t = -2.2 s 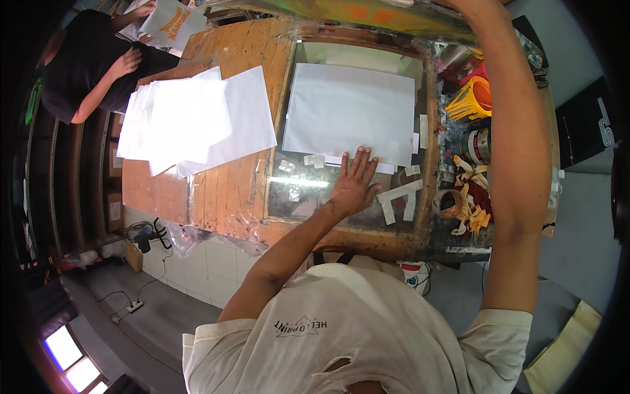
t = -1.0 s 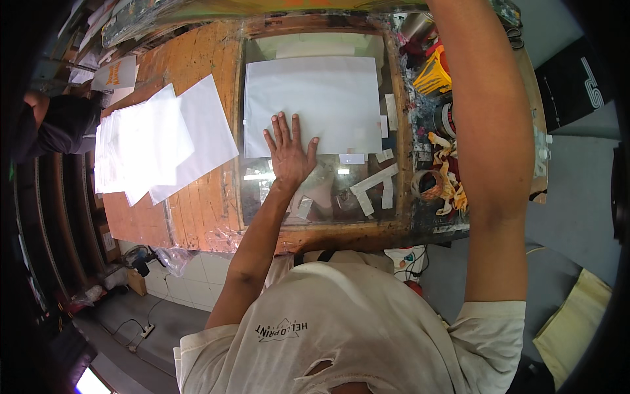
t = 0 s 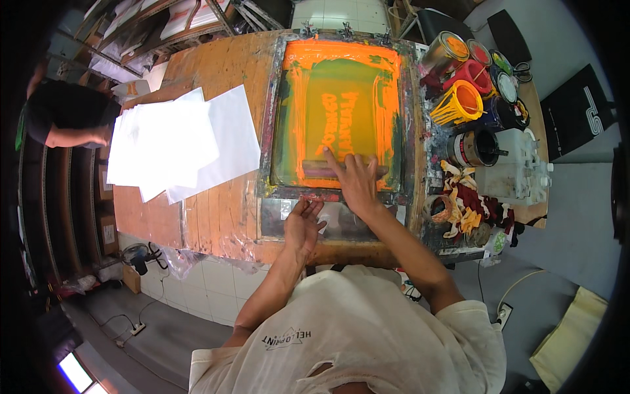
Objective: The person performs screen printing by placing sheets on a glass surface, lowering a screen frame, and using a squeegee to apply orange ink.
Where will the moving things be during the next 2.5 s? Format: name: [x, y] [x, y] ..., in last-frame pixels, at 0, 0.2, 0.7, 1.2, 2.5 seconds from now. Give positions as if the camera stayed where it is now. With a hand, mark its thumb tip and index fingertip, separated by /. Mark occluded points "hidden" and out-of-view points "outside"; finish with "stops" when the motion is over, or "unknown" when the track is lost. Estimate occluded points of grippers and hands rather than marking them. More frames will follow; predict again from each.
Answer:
screen printing frame with orange ink: [340, 118] [339, 115] [337, 116] [337, 112] [354, 7]
wooden squeegee: [344, 168] [347, 137] [346, 65] [344, 124] hidden
left hand: [299, 197]/[311, 199] [301, 195]/[313, 198] [300, 198]/[311, 205] [306, 195]/[309, 201] [174, 135]/[164, 134]
right hand: [344, 173]/[327, 149] [348, 140]/[332, 117] [345, 69]/[332, 46] [348, 132]/[323, 108] outside

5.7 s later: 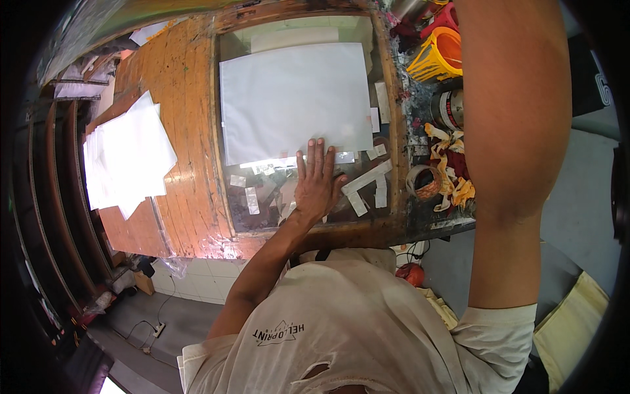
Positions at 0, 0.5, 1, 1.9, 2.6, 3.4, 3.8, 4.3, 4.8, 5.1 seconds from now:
screen printing frame with orange ink: hidden hidden [148, 34] [293, 88] [291, 83] [264, 86] [190, 32] outside outside outside
wooden squeegee: hidden hidden hidden [304, 134] [305, 9] [284, 152] outside hidden outside outside
white plastic sheet: [297, 103] [293, 104] [293, 105] hidden hidden hidden [297, 100] [203, 104] [94, 77] [94, 77]
left hand: [345, 177]/[330, 147] [347, 177]/[332, 148] [332, 169]/[317, 141] [265, 183]/[282, 183] [269, 190]/[281, 194] [243, 187]/[255, 184] [229, 112]/[220, 122] [142, 135]/[131, 138] outside outside

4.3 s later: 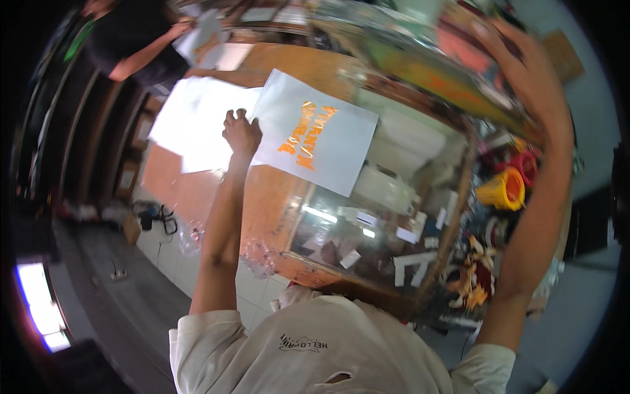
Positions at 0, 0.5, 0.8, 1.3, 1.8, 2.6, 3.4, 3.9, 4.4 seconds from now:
screen printing frame with orange ink: [433, 64] [438, 87] [434, 89] [427, 88] [422, 84] [426, 81] [415, 79] [422, 77] [437, 85]
wooden squeegee: [477, 28] [484, 41] [485, 50] [494, 65] [496, 70] [476, 54] [468, 62] [471, 57] hidden
white plastic sheet: [313, 131] [271, 30] stops
white plastic sheet: hidden hidden hidden [231, 129] [289, 140] [293, 142] [283, 137] [298, 141] [357, 157]
left hand: [255, 118]/[244, 113] outside outside [255, 119]/[257, 113] [302, 154]/[291, 135] [315, 179]/[312, 158] [305, 169]/[303, 168] [322, 160]/[321, 159] [377, 190]/[371, 169]
right hand: [466, 17]/[471, 17] [489, 43]/[495, 36] [491, 53]/[497, 44] [498, 70]/[505, 57] [500, 71]/[510, 59] [474, 58]/[485, 48] [472, 68]/[492, 81] [472, 53]/[488, 66] [476, 57]/[485, 68]

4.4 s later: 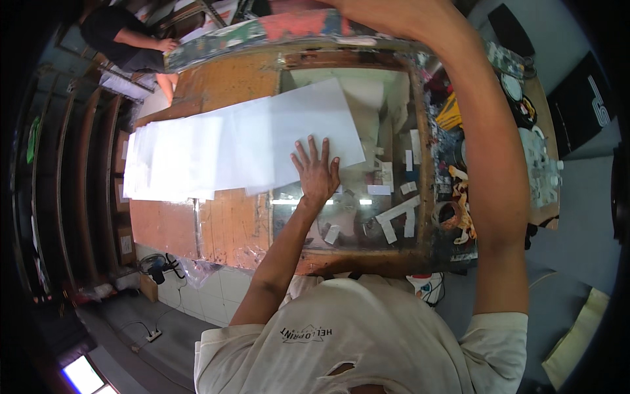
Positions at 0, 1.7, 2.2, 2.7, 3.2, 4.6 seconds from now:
screen printing frame with orange ink: [305, 34] hidden hidden hidden [354, 112] [340, 127]
wooden squeegee: hidden hidden hidden hidden [349, 127] [346, 74]
white plastic sheet: [303, 135] [343, 141] [344, 140] [344, 139] [342, 177] hidden
left hand: [335, 158]/[322, 140] [371, 204]/[368, 180] [371, 206]/[369, 182] [371, 207]/[369, 184] [310, 194]/[304, 170] [316, 211]/[322, 216]

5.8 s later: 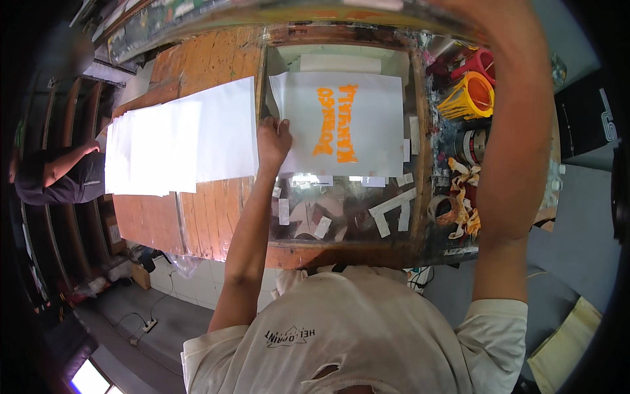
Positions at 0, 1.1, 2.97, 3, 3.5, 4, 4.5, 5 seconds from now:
screen printing frame with orange ink: [295, 14] [299, 10] [321, 22] [323, 23] [318, 21] [314, 20] [309, 19] [339, 111]
white plastic sheet: [337, 124] [124, 51] stops
white plastic sheet: [209, 133] [207, 139] [336, 128] [336, 127] [336, 126] [336, 126] [337, 125] hidden
left hand: [282, 124]/[274, 128] [234, 150]/[234, 147] [367, 201]/[361, 175] [367, 201]/[362, 174] unknown

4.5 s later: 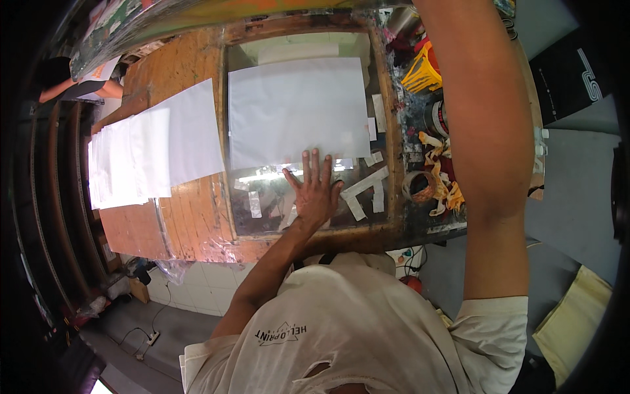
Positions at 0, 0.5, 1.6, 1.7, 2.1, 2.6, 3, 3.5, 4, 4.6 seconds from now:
screen printing frame with orange ink: [231, 12] [291, 97] [298, 97] [296, 98] [295, 96] [280, 77] outside outside outside outside
wooden squeegee: hidden [306, 153] [304, 40] [318, 27] [303, 86] [287, 124] hidden hidden hidden hidden
white plastic sheet: [298, 112] hidden hidden hidden hidden hidden [302, 115] [183, 136] [134, 155] [134, 155]
white plastic sheet: [181, 135] [181, 135] [181, 135] [181, 135] [181, 135] [181, 135] [181, 135] [178, 138] [174, 142] [228, 126]
left hand: [340, 183]/[327, 156] [259, 196]/[272, 181] [277, 191]/[285, 198] [277, 193]/[285, 199] [277, 190]/[283, 194] [232, 172]/[245, 160] [243, 123]/[233, 130] [144, 158]/[136, 163] [218, 154]/[217, 153] [325, 137]/[314, 117]
right hand: outside [299, 155]/[280, 125] [306, 45]/[289, 20] [315, 35]/[299, 12] [308, 95]/[279, 70] [259, 139]/[259, 84] outside unknown

